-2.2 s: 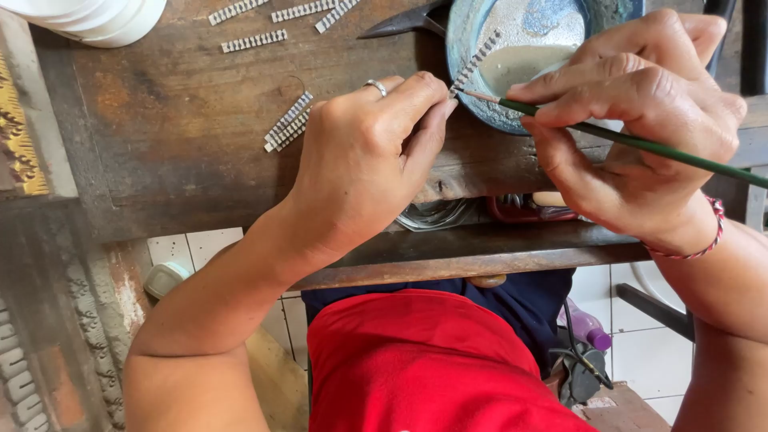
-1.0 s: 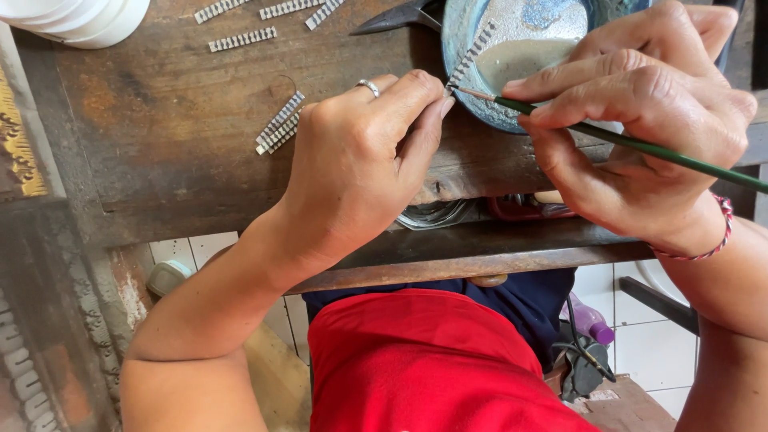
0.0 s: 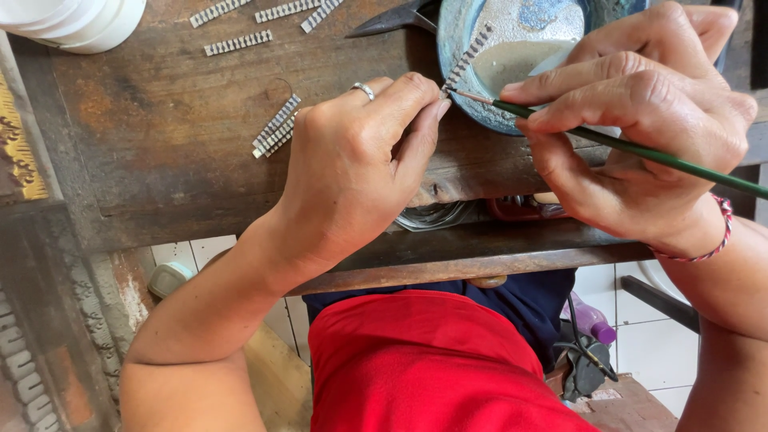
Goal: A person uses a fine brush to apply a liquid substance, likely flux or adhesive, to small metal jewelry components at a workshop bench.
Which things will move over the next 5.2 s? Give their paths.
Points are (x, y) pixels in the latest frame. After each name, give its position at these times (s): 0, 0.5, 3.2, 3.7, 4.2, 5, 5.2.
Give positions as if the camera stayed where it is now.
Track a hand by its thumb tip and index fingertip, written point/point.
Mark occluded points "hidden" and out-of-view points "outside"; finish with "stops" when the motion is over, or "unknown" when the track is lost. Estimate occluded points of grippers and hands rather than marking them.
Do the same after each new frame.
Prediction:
fine green-handled brush: (612, 143) (612, 142) hidden hidden (647, 1) (634, 198) (629, 196)

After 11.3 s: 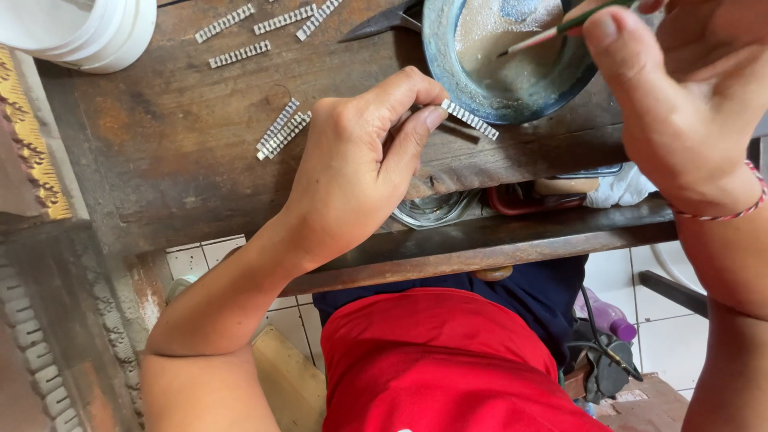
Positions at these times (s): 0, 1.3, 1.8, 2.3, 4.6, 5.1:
fine green-handled brush: (606, 8) (618, 43) (608, 42) (604, 42) hidden (529, 113)
small segmented silver strip: (470, 120) (474, 128) (474, 128) (475, 128) (453, 97) (453, 96)
left hand: (439, 109)/(441, 118) (444, 115)/(450, 119) (445, 116)/(451, 121) (446, 114)/(451, 124) (405, 100)/(410, 118) (407, 105)/(411, 120)
right hand: (592, 23)/outside (548, 66)/outside (533, 75)/outside (530, 78)/outside unknown

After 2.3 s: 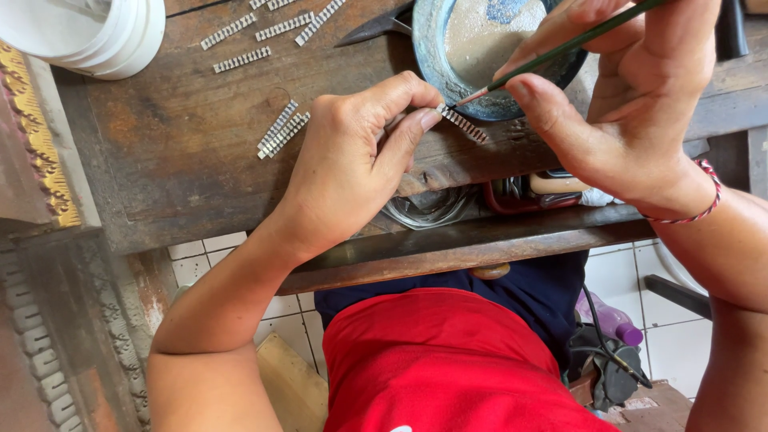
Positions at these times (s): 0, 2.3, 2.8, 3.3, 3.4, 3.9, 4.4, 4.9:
fine green-handled brush: (580, 40) hidden (512, 108) (514, 105) (517, 105) (563, 101) (562, 101) (634, 34)
small segmented silver strip: (462, 124) (442, 96) (441, 94) (442, 93) (445, 95) (461, 87) (461, 87) (435, 65)
left hand: (435, 111)/(439, 121) (397, 100)/(402, 116) (398, 105)/(402, 119) (400, 106)/(403, 117) (401, 107)/(403, 119) (415, 107)/(419, 98) (416, 102)/(420, 102) (402, 97)/(401, 112)

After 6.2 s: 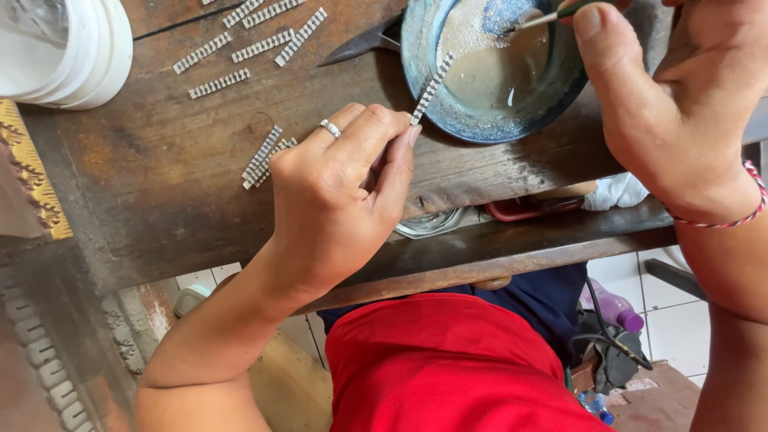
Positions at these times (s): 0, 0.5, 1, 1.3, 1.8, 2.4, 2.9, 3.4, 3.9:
fine green-handled brush: (582, 5) (577, 8) (573, 11) (623, 82) (588, 186) stops

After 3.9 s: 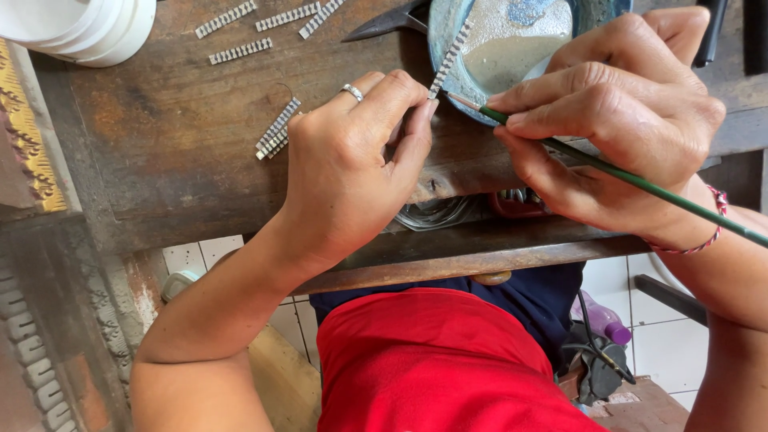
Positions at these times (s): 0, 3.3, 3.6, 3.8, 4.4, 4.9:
fine green-handled brush: (606, 168) hidden (653, 6) (626, 93) (616, 143) (614, 145)

